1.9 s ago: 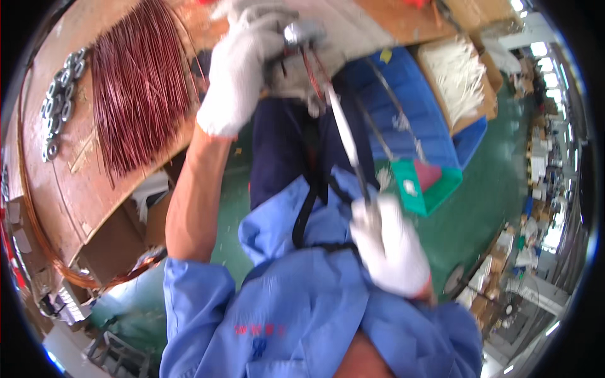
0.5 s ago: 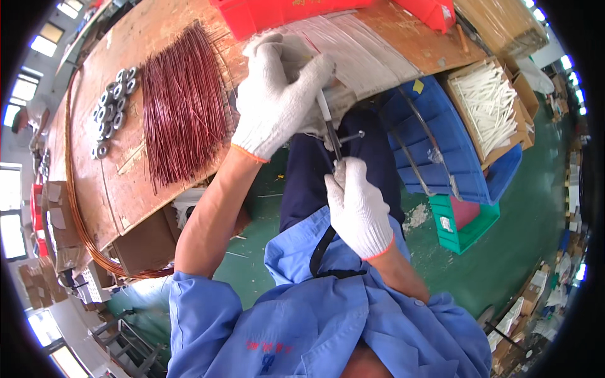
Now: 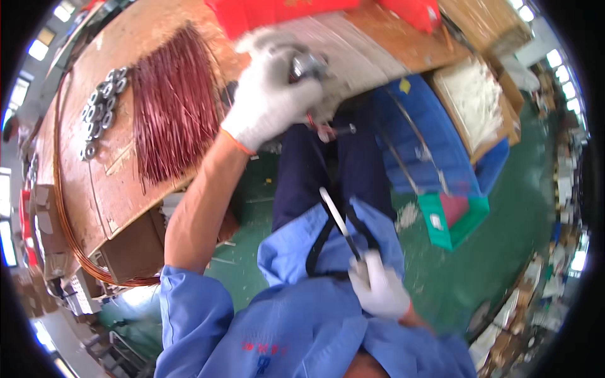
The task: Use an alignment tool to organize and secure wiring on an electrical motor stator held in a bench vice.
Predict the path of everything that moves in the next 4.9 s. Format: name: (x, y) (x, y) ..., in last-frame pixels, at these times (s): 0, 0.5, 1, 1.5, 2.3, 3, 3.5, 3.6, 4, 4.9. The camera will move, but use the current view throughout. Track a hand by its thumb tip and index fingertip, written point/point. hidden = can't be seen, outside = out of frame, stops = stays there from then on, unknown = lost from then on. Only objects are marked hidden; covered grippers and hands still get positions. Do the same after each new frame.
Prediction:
white-tipped hook tool: (351, 244) (384, 187) (377, 186) (363, 173) (369, 166) (375, 158) (390, 197) (404, 163) (373, 104) (344, 72)
red enamelled copper wire strands: hidden hidden hidden (138, 68) (358, 167) (346, 169) (362, 195) (371, 169) (343, 124) (339, 115)
left hand: (317, 81)/(307, 62) (247, 62)/(231, 56) (166, 89)/(158, 97) (144, 60)/(144, 66) (325, 132)/(336, 131) (335, 138)/(344, 148) (352, 168)/(357, 167) (309, 129)/(310, 115) (261, 38)/(270, 54) (299, 49)/(293, 53)
right hand: (360, 258)/(364, 249) (381, 216)/(382, 209) (375, 212)/(377, 205) (356, 193)/(364, 196) (375, 190)/(371, 176) (353, 183)/(342, 191) (367, 204)/(352, 209) (372, 175)/(355, 181) (348, 130)/(332, 142) (315, 93)/(310, 106)

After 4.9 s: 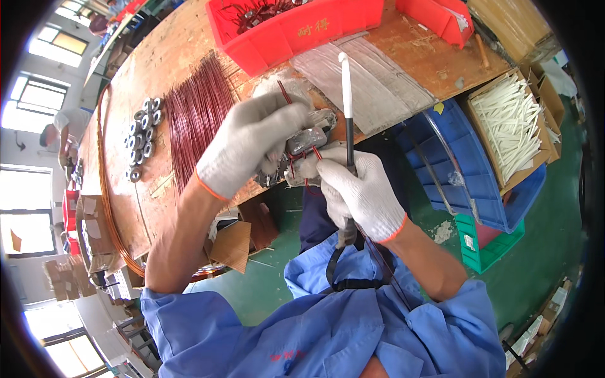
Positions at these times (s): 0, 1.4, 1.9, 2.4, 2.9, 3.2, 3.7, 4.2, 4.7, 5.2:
white-tipped hook tool: (350, 140) (359, 160) (424, 105) (339, 85) (358, 137) (404, 136) (324, 190) (327, 182) (388, 271) (375, 193)
red enamelled copper wire strands: (340, 189) (344, 218) (402, 114) (295, 99) (291, 96) (290, 95) (287, 93) (270, 73) (338, 190) (322, 174)
left hand: (301, 122)/(301, 117) (312, 118)/(295, 135) (316, 121)/(308, 128) (317, 119)/(312, 123) (313, 104)/(304, 110) (323, 102)/(292, 117) (305, 110)/(292, 74) (310, 132)/(302, 104) (307, 119)/(285, 79) (296, 150)/(298, 121)
right hand: (319, 166)/(313, 180) (325, 183)/(334, 205) (376, 141)/(342, 141) (301, 85)/(306, 105) (309, 139)/(312, 138) (385, 148)/(359, 149) (333, 207)/(309, 221) (330, 208)/(320, 218) (392, 291)/(385, 294) (347, 229)/(350, 203)

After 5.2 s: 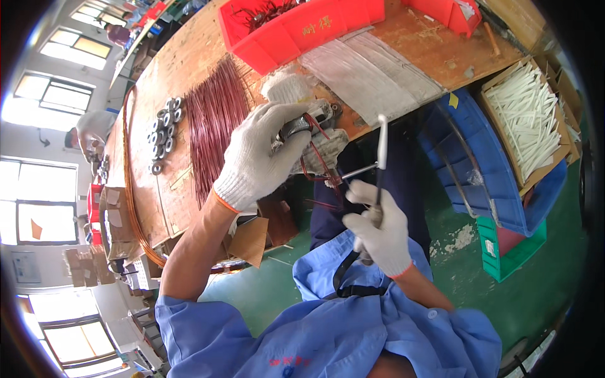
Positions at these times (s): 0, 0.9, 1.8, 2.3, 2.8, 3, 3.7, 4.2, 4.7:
white-tipped hook tool: (379, 184) (434, 184) (458, 176) (473, 152) (418, 195) (411, 200) (357, 218) (309, 167) (333, 197)
red enamelled copper wire strands: (321, 163) (394, 123) (393, 127) (408, 114) (375, 115) (370, 106) (290, 105) (300, 132) (309, 130)
left hand: (297, 139)/(298, 112) (346, 113)/(369, 80) (354, 97)/(359, 86) (368, 83)/(349, 86) (288, 20)/(295, 63) (285, 20)/(293, 64) (273, 23)/(279, 44) (264, 45)/(278, 59) (313, 104)/(299, 55)
right hand: (349, 220)/(355, 194) (418, 204)/(399, 191) (422, 193)/(395, 192) (469, 168)/(406, 156) (410, 205)/(384, 207) (401, 209)/(378, 212) (361, 234)/(343, 237) (319, 183)/(295, 203) (350, 230)/(339, 251)

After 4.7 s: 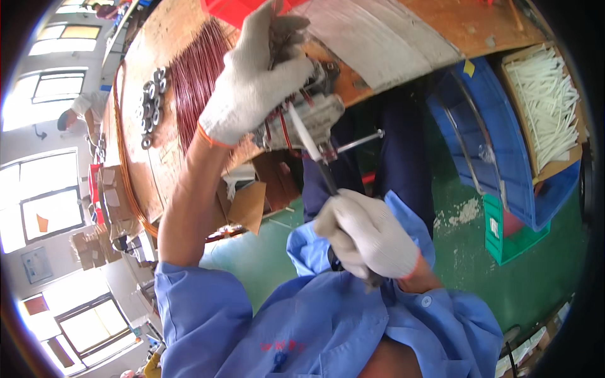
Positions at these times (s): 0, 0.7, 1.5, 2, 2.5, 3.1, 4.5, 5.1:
white-tipped hook tool: (326, 175) (343, 230) (293, 140) (314, 151) (428, 227) (294, 142) hidden (484, 8)
red enamelled copper wire strands: (295, 94) (300, 158) (276, 86) (266, 81) (288, 95) (275, 89) (315, 124) (303, 119)
left hand: (299, 63)/(281, 7) (289, 140)/(305, 130) (268, 40)/(267, 38) (281, 67)/(246, 49) (264, 62)/(247, 45) (256, 57)/(270, 57) (299, 104)/(293, 79) (292, 111)/(288, 80)
right hand: (345, 214)/(331, 237) (352, 252)/(347, 262) (304, 165)/(281, 194) (325, 174)/(313, 200) (403, 230)/(418, 232) (318, 177)/(314, 205) outside/(217, 33) outside/(424, 17)

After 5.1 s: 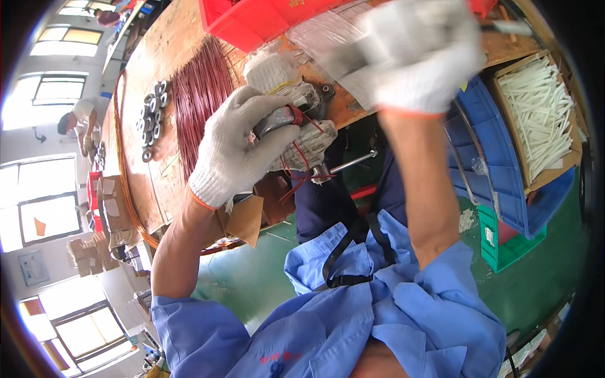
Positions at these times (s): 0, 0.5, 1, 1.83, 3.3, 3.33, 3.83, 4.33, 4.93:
white-tipped hook tool: (468, 28) (293, 206) (357, 168) (341, 63) (379, 216) (379, 213) (362, 219) (426, 208) (377, 239)
red enamelled copper wire strands: (284, 161) (260, 152) (267, 153) (263, 155) (255, 149) stops
red enamelled copper wire strands: (298, 142) (291, 138) (334, 128) (333, 135) (328, 130) stops
red enamelled copper wire strands: hidden hidden hidden hidden (209, 117) (205, 115) (182, 139) (404, 194) (350, 232)
left hand: (287, 135)/(283, 105) (285, 148)/(269, 99) (271, 161)/(278, 110) (256, 122)/(274, 113) (216, 116)/(213, 119) (213, 116)/(210, 118) (177, 134)/(192, 131) (385, 244)/(387, 230) (337, 196)/(356, 192)
right hand: outside/(409, 43) (319, 192)/(299, 166) (353, 166)/(348, 154) (324, 101)/(310, 94) (356, 225)/(350, 225) (358, 225)/(352, 225) (341, 229)/(336, 232) (378, 193)/(363, 176) (355, 248)/(345, 269)

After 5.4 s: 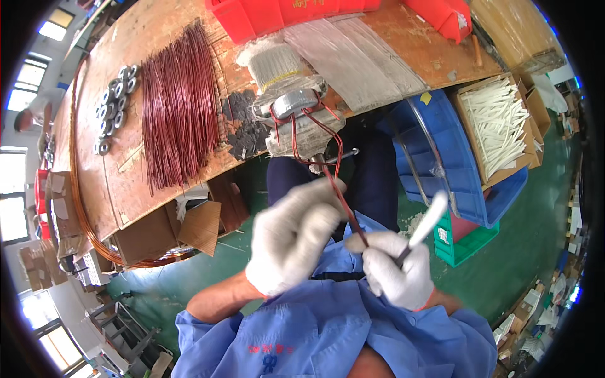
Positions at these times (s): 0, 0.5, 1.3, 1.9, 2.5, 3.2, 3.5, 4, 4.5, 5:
white-tipped hook tool: (404, 255) (338, 102) (338, 109) (338, 101) (360, 109) (286, 3) (353, 38) (314, 166) (319, 147) (366, 271)
red enamelled copper wire strands: (359, 232) (319, 161) (328, 176) (335, 193) (396, 215) (295, 73) (276, 57) (268, 58) (282, 35) (321, 164)
left hand: (317, 201)/(330, 181) (265, 102)/(263, 78) (281, 93)/(285, 88) (288, 85)/(297, 86) (301, 83)/(303, 86) (312, 102)/(308, 103) (290, 83)/(298, 82) (289, 79)/(269, 38) (297, 94)/(273, 49) (285, 82)/(252, 40)
right hand: (365, 249)/(350, 240) (304, 133)/(306, 152) (301, 127)/(300, 150) (298, 123)/(301, 142) (329, 147)/(310, 157) (263, 33)/(273, 48) (333, 50)/(331, 72) (327, 204)/(306, 181) (336, 181)/(318, 180) (368, 299)/(357, 297)

